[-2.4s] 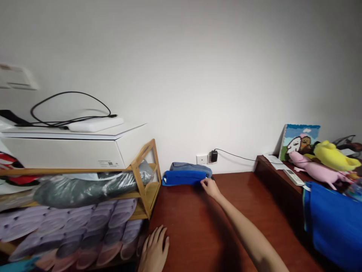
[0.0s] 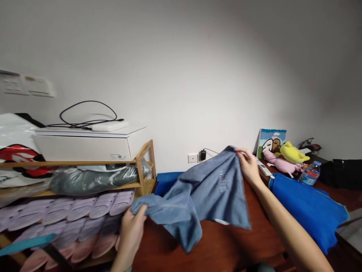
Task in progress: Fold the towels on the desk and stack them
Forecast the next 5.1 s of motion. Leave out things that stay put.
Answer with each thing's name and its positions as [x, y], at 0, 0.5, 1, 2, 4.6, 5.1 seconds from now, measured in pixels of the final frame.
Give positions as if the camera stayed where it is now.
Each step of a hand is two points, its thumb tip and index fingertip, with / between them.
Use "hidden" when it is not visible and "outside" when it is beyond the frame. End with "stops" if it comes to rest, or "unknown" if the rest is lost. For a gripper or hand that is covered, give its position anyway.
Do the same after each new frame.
grey-blue towel with white lettering: [195, 195] [204, 233] [200, 240] [200, 239] [203, 233] [203, 233]
bright blue towel: [165, 187] [165, 187] [165, 187] [165, 187] [177, 179] [177, 178]
right hand: [237, 152]/[234, 151] [303, 180]/[298, 176] [255, 198]/[251, 197] [236, 209]/[235, 202] [175, 194]/[174, 183] [187, 215]/[183, 213]

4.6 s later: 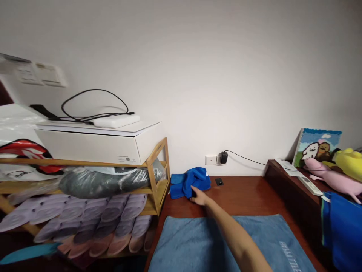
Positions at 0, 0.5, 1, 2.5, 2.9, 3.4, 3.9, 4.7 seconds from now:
right hand: [191, 200]/[189, 187] [206, 232]/[201, 227] [204, 246]/[201, 232] [261, 219]/[263, 210] [271, 221]/[277, 215] [272, 220]/[274, 211] [276, 217]/[279, 210] [237, 244]/[235, 227]

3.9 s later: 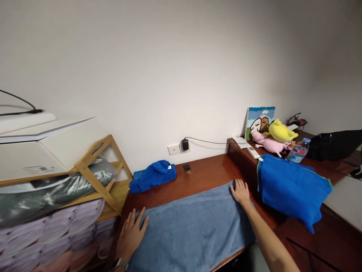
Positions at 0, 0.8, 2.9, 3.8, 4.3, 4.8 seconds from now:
left hand: [146, 219]/[143, 208] [145, 244]/[146, 230] outside/[136, 264] [140, 226]/[139, 216] [142, 225]/[142, 213] [143, 223]/[143, 212]
right hand: [231, 186]/[235, 180] [196, 217]/[196, 204] [254, 227]/[258, 214] [224, 191]/[225, 184] [237, 190]/[239, 183] [231, 190]/[232, 182]

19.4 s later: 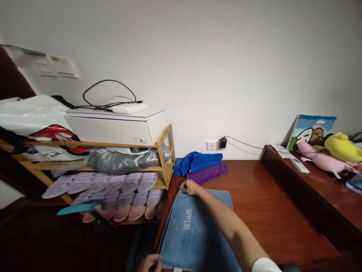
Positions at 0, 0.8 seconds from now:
grey-blue towel with white lettering: [199, 230] [228, 227]
right hand: [184, 190]/[179, 189] [272, 184]/[263, 179]

